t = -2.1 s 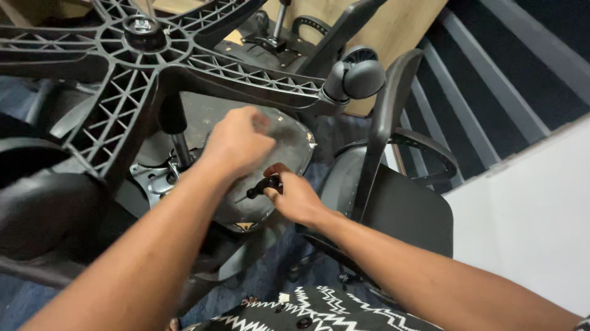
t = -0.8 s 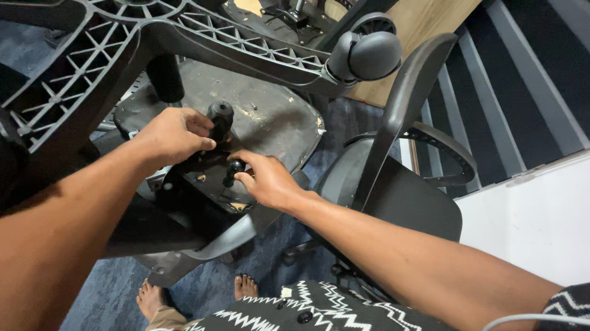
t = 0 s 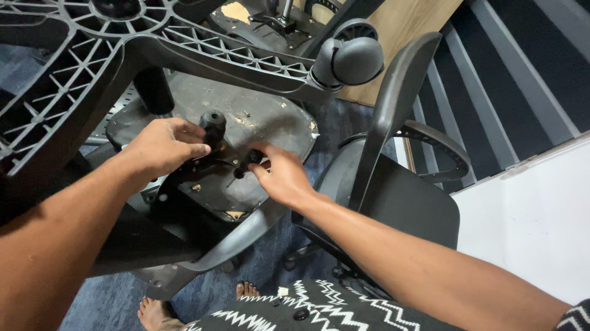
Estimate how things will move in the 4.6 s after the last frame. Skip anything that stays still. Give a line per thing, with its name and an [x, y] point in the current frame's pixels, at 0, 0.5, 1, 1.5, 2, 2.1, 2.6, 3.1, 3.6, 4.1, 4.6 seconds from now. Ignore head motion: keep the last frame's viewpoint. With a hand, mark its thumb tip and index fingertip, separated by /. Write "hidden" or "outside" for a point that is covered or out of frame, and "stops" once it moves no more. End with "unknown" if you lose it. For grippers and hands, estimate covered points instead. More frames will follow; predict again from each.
black stubby screwdriver: [248, 162] [242, 179] [240, 172] [259, 157] [268, 145] [270, 143] [281, 130] [264, 133] [258, 131] [240, 133] [243, 132]
black office chair with worn seat underside: [168, 133] [169, 141] [167, 139] [185, 146] [195, 145] [193, 145] [198, 149] [191, 139] [189, 141] [187, 128] [187, 128]
left hand: [207, 151]/[204, 136] [215, 141]/[213, 125] [199, 137]/[200, 123] [178, 142]/[180, 131] [154, 123]/[149, 135] [149, 132]/[139, 139] [154, 149]/[150, 147] [147, 145]/[149, 145] [160, 144]/[160, 143] [205, 150]/[205, 140] [236, 150]/[235, 129]
right hand: [251, 166]/[250, 148] [244, 182]/[241, 165] [246, 177]/[241, 159] [261, 163]/[260, 146] [274, 160]/[278, 151] [282, 159]/[285, 149] [280, 137]/[285, 122] [268, 135]/[272, 120] [257, 134]/[266, 116] [233, 138]/[250, 126] [223, 135]/[248, 131]

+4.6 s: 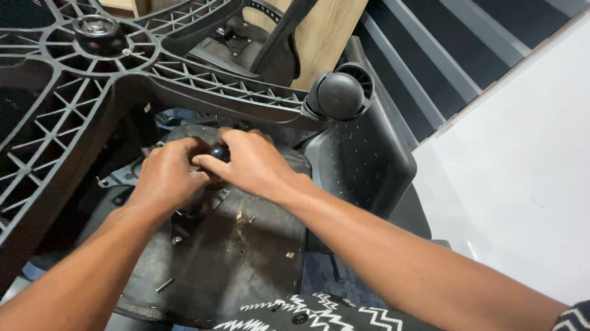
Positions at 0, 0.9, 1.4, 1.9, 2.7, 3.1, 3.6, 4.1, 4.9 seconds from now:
black stubby screwdriver: [218, 154] [215, 146] [209, 141] [219, 148] [210, 159] [217, 162] [193, 158] [200, 164] [194, 162]
left hand: [210, 173]/[205, 151] [214, 162]/[202, 138] [206, 160]/[202, 139] [210, 170]/[203, 153] [197, 183]/[204, 162] [202, 185]/[206, 166] [188, 182]/[184, 159] [197, 188]/[199, 170] [190, 186]/[187, 161]
right hand: [198, 161]/[222, 152] [201, 145]/[211, 135] [202, 147]/[209, 127] [201, 147]/[232, 143] [198, 168]/[209, 151] [195, 169]/[222, 164] [187, 174]/[205, 160] [176, 174]/[203, 155] [186, 169]/[184, 151]

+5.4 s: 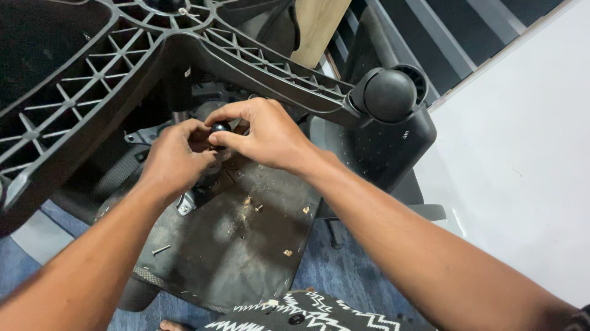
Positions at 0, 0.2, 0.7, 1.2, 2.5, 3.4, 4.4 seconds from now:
black stubby screwdriver: [219, 132] [220, 130] [230, 123] [234, 125] [239, 126] [229, 126] [233, 124]
left hand: [217, 158]/[211, 142] [217, 153]/[212, 132] [221, 148]/[210, 124] [188, 148]/[193, 127] [198, 148]/[199, 129] [225, 152]/[213, 135] [228, 151]/[215, 129]
right hand: [213, 140]/[206, 121] [218, 137]/[209, 118] [226, 134]/[219, 113] [229, 128]/[231, 110] [233, 127]/[238, 108] [215, 130]/[236, 121] [220, 126]/[238, 119]

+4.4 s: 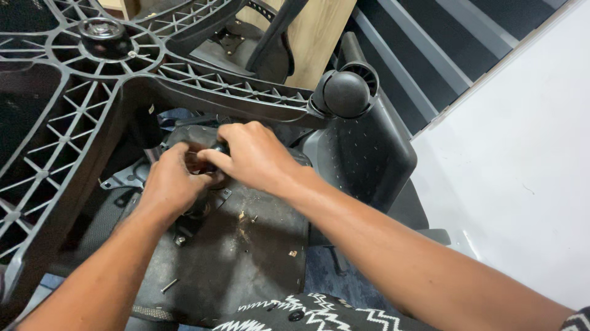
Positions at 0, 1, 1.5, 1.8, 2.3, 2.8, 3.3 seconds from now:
right hand: [205, 155]/[223, 147] [218, 161]/[220, 145] [214, 156]/[216, 139] [211, 153]/[232, 152] [209, 159]/[233, 158] [207, 164]/[234, 161] [210, 153]/[232, 158]

